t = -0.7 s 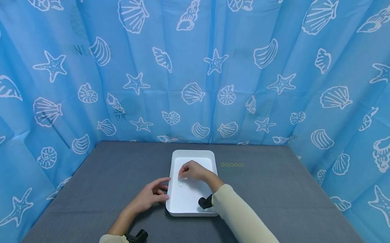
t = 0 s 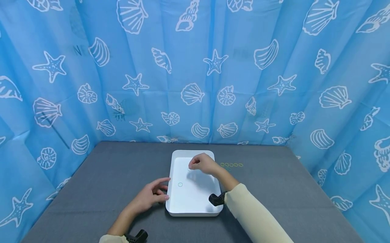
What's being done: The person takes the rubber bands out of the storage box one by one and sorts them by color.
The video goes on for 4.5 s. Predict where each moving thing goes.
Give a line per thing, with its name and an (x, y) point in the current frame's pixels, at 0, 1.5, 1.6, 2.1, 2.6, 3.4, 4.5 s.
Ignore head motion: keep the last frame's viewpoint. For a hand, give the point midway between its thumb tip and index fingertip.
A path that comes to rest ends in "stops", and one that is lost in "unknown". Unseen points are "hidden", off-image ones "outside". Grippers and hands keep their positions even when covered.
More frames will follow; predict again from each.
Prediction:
green rubber band: (190, 169) (232, 170) (232, 170) (234, 169) (234, 169) hidden (233, 168)
right hand: (193, 167) (235, 169) (236, 169) (238, 168) (238, 166) (225, 156) (194, 168)

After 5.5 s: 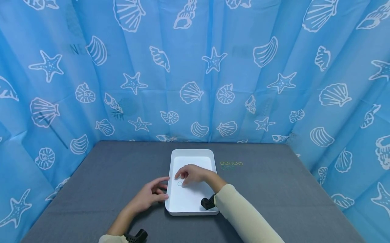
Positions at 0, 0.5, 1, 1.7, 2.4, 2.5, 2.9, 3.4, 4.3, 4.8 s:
green rubber band: (180, 184) (180, 184) (180, 184) (183, 179) (202, 163) (205, 161) (218, 160) (231, 163) (238, 167) (238, 168)
right hand: (183, 182) (184, 184) (185, 183) (189, 177) (206, 161) (210, 159) (222, 158) (236, 161) (242, 166) (242, 166)

